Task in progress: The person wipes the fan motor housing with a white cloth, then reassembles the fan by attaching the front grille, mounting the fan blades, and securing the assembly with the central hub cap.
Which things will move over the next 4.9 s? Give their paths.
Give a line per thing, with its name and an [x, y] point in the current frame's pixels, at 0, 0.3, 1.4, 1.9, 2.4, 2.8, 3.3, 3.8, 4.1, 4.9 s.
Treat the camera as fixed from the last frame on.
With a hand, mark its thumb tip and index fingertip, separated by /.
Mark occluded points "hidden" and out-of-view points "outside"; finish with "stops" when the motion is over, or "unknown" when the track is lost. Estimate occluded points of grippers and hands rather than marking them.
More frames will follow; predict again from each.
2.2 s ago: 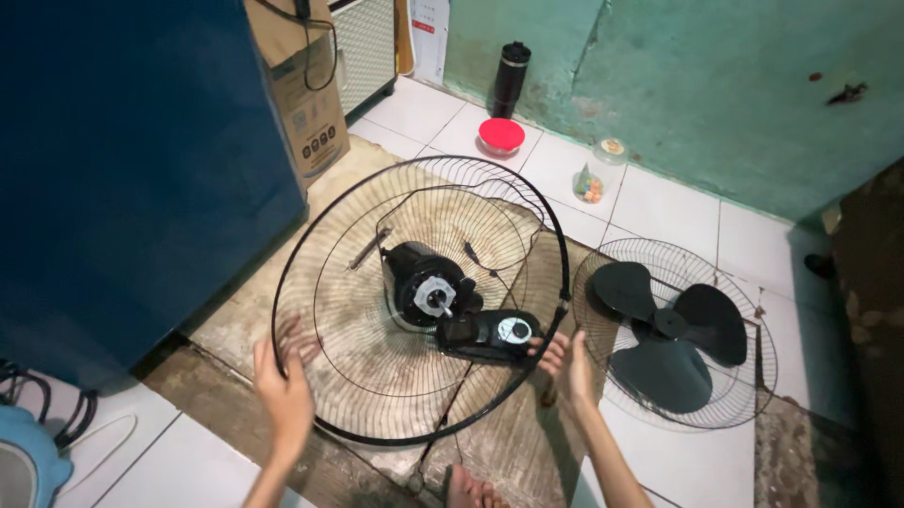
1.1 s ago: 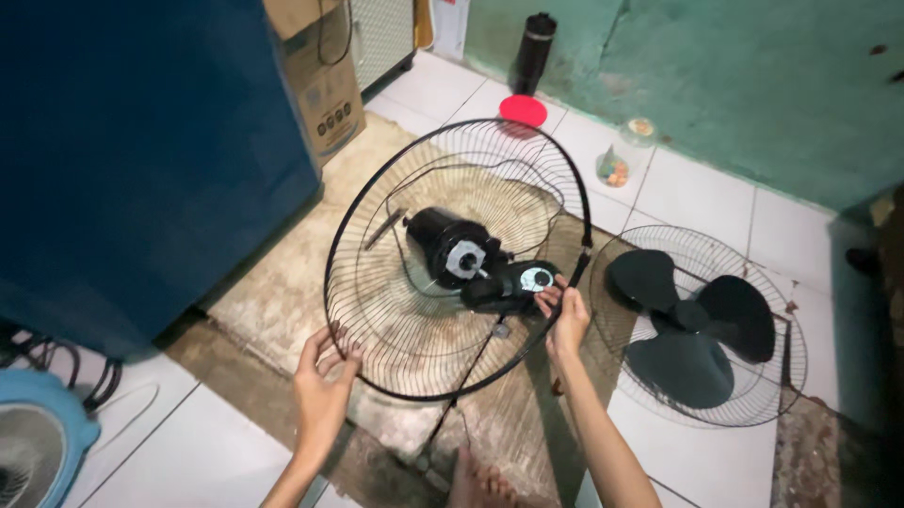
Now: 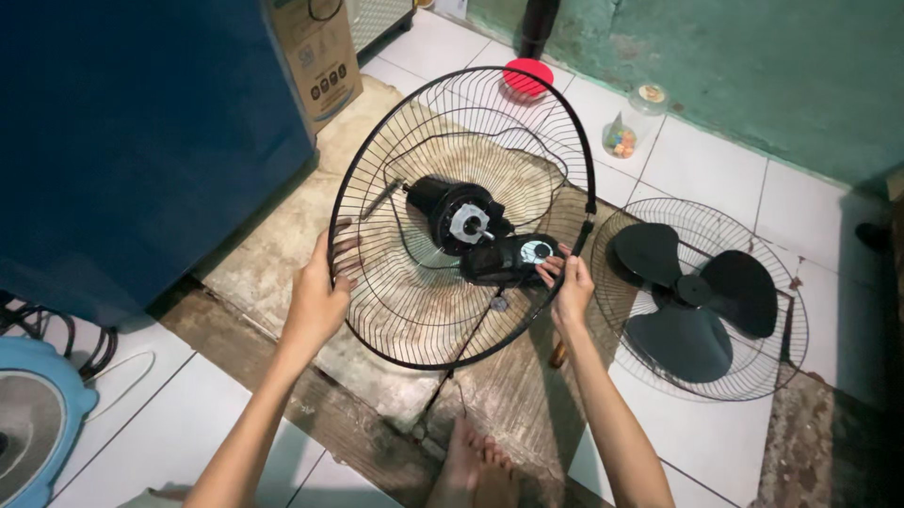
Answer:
left hand: [344, 274]/[343, 226] [340, 289]/[338, 238] [344, 294]/[339, 248] stops
right hand: [573, 258]/[562, 249] [492, 348]/[486, 350] [443, 376]/[446, 373] [452, 363]/[446, 364] [484, 345]/[471, 356] [528, 337]/[524, 329] [529, 328]/[525, 328] [525, 326]/[520, 316] [471, 365]/[464, 368] [560, 336]/[559, 331]

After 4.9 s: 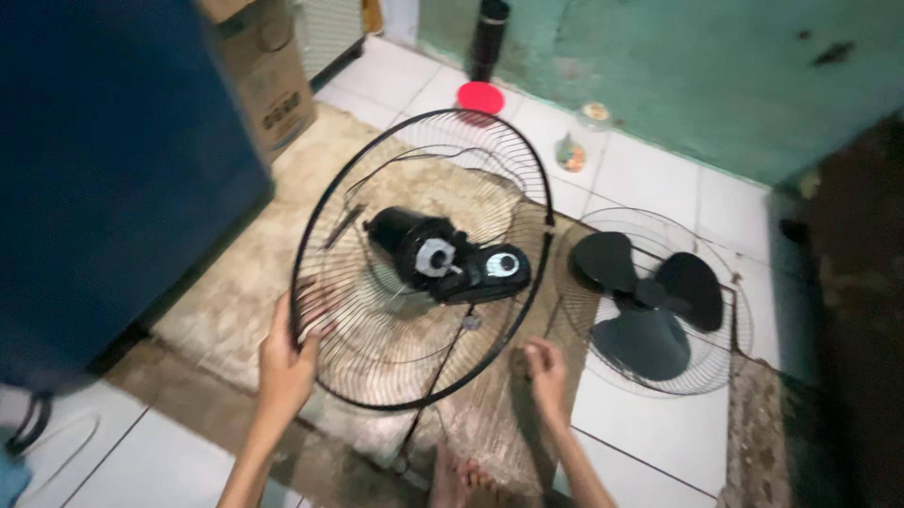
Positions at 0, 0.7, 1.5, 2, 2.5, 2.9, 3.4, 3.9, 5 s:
fan motor body with black-rimmed wire grille: [428, 257] [429, 247] [438, 238] [403, 255] [427, 252] [423, 254] [424, 248] [420, 248] [393, 251]
black three-blade fan propeller: [648, 295] [654, 281] [734, 221] [579, 225] [526, 269] [456, 257] [441, 245] [492, 245] [423, 248]
left hand: [317, 329]/[301, 286] [323, 316]/[306, 269] [333, 300]/[319, 252] [323, 298]/[316, 256] [330, 302]/[317, 261] [331, 300]/[319, 258] [326, 302]/[315, 257] [324, 305]/[312, 259] [336, 307]/[313, 262]
right hand: [532, 350]/[531, 345] [630, 293]/[650, 261] [684, 261]/[711, 223] [581, 260]/[583, 218] [527, 289]/[550, 241] [463, 284]/[470, 233] [446, 271]/[456, 215] [495, 262]/[517, 209] [449, 263]/[464, 212]

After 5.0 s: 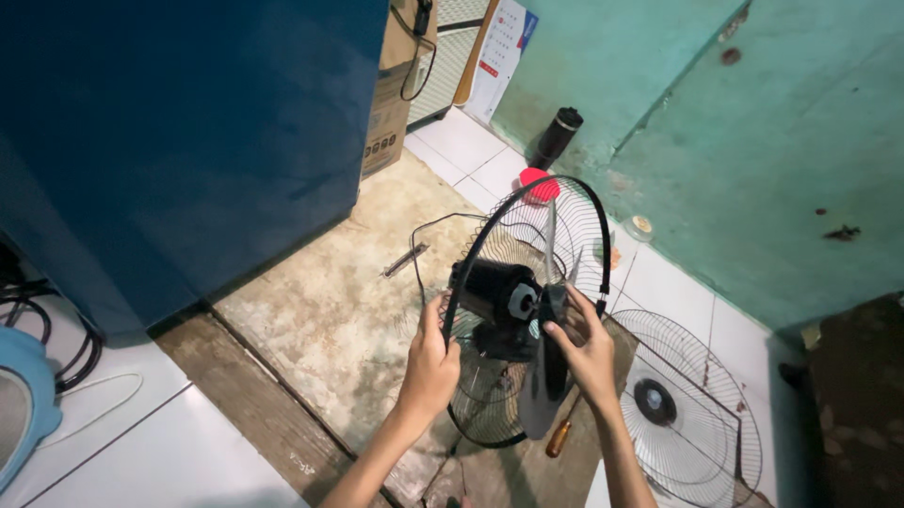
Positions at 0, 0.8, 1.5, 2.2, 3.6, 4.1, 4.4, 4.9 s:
fan motor body with black-rimmed wire grille: [517, 305] [498, 303] [521, 302] [529, 297] [495, 289] [502, 287] [523, 289] [538, 295]
black three-blade fan propeller: [552, 310] [542, 313] [533, 308] [558, 309] [510, 313] [524, 312] [545, 306] [558, 306]
translucent white hub cap: [654, 399] [654, 399] [654, 399] [654, 399] [658, 398] [676, 374] [651, 357] [558, 320]
left hand: [451, 339]/[444, 294] [448, 346]/[440, 296] [446, 336]/[438, 291] [440, 335]/[442, 301] [395, 338]/[398, 291] [408, 336]/[409, 288] [432, 330]/[432, 290] [446, 325]/[450, 285]
right hand: [549, 328]/[571, 288] [547, 337]/[566, 294] [532, 331]/[538, 286] [550, 341]/[576, 289] [668, 393]/[681, 389] [705, 379]/[697, 366] [687, 361]/[669, 346] [589, 331]/[605, 309]

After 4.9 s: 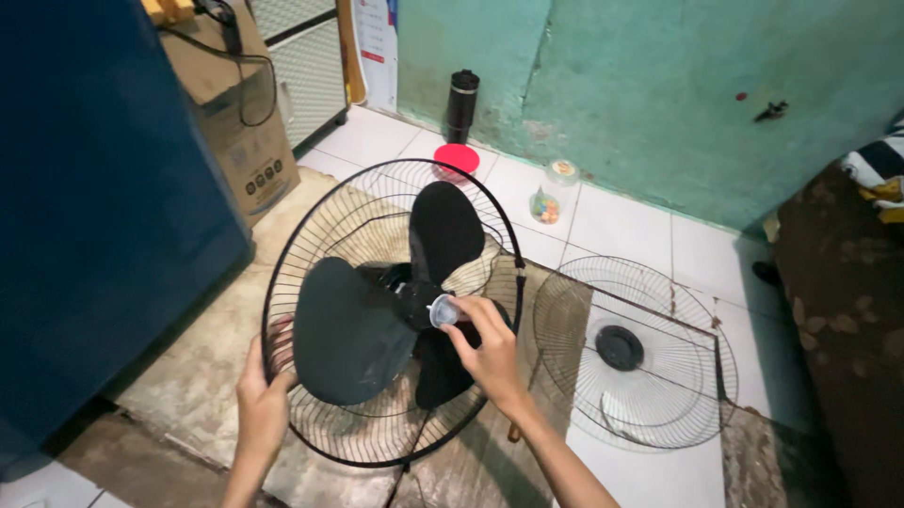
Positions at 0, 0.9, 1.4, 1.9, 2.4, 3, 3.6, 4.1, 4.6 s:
right hand: [445, 326]/[453, 298] [424, 324]/[444, 295] [428, 320]/[448, 309] [435, 337]/[451, 305] [436, 329]/[429, 310] [425, 320]/[439, 297] [430, 328]/[429, 302] [428, 333]/[430, 303] [445, 330]/[442, 302]

